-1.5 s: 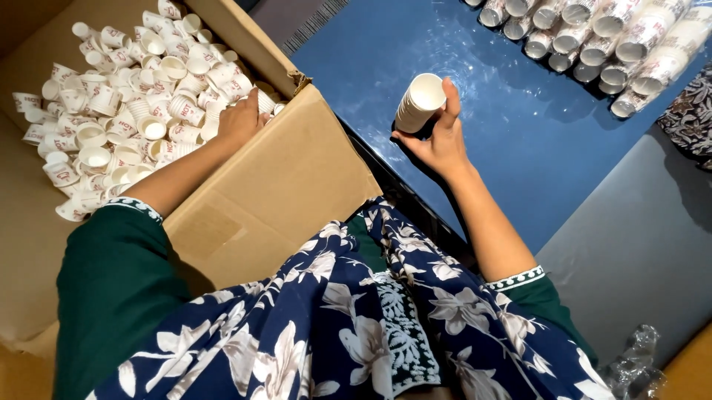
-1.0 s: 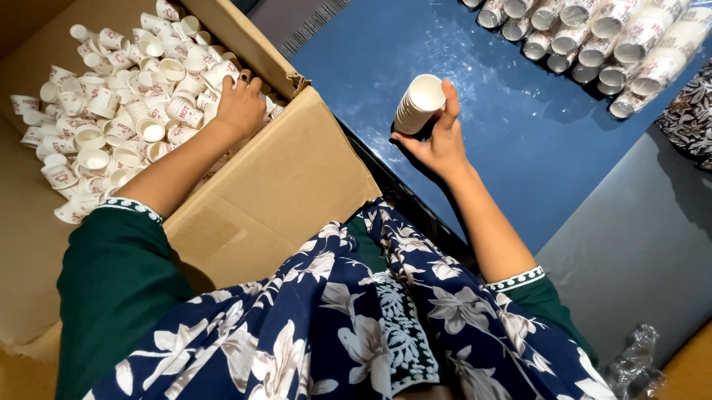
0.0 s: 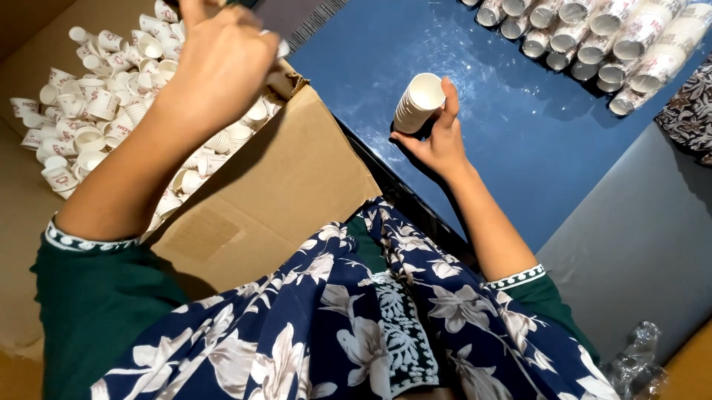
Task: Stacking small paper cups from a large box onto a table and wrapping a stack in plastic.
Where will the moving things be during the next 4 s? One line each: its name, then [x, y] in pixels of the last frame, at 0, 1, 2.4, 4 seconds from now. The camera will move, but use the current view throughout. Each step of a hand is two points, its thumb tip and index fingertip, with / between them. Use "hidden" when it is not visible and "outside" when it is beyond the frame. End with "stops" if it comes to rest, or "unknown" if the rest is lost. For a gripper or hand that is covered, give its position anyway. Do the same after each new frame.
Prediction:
stack of white paper cups: [418, 104] [440, 84] [446, 81] [439, 90]
small white paper cup: [278, 50] [454, 62] hidden hidden
clear plastic sleeve: hidden hidden [543, 350] [438, 13]
left hand: [275, 70]/[264, 66] [425, 100]/[456, 70] [441, 108]/[459, 85] outside
right hand: [394, 135]/[449, 81] [418, 117]/[494, 66] [548, 346]/[566, 351] [529, 28]/[546, 16]

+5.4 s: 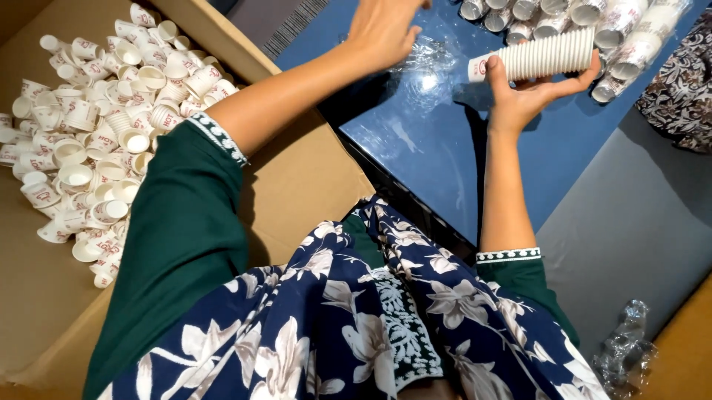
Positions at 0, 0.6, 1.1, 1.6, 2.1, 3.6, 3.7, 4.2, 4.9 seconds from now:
stack of white paper cups: [534, 58] [539, 64] [526, 65] [520, 66] [501, 72] [456, 41] [458, 40] [460, 26] [459, 35]
clear plastic sleeve: hidden [401, 58] [396, 60] [408, 44] [415, 56] [438, 62] [441, 61] [460, 30] [459, 38]
right hand: [496, 62]/[599, 57] [515, 55]/[594, 74] [502, 60]/[580, 73] [488, 63]/[572, 81] [457, 71]/[538, 82] [449, 75]/[447, 75] [447, 74]/[445, 74] [435, 73]/[448, 48] [443, 70]/[468, 42]

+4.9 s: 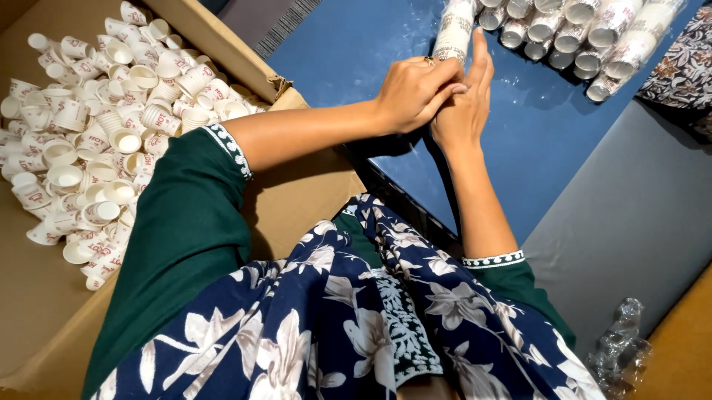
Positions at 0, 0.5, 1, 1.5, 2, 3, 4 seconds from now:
stack of white paper cups: [454, 36] [402, 74] [211, 90] [203, 83] [396, 55] [489, 75] outside
clear plastic sleeve: [454, 38] [403, 72] [208, 88] [203, 83] [396, 55] [489, 75] outside
left hand: [461, 87]/[455, 78] [396, 61]/[404, 51] [212, 95]/[192, 72] [178, 77]/[174, 68] [379, 55]/[381, 33] [495, 65]/[493, 39] outside
right hand: [437, 70]/[462, 42] [393, 84]/[397, 71] [231, 106]/[227, 86] [209, 72]/[194, 55] [388, 56]/[394, 41] [463, 72]/[509, 43] [516, 36]/[530, 29]

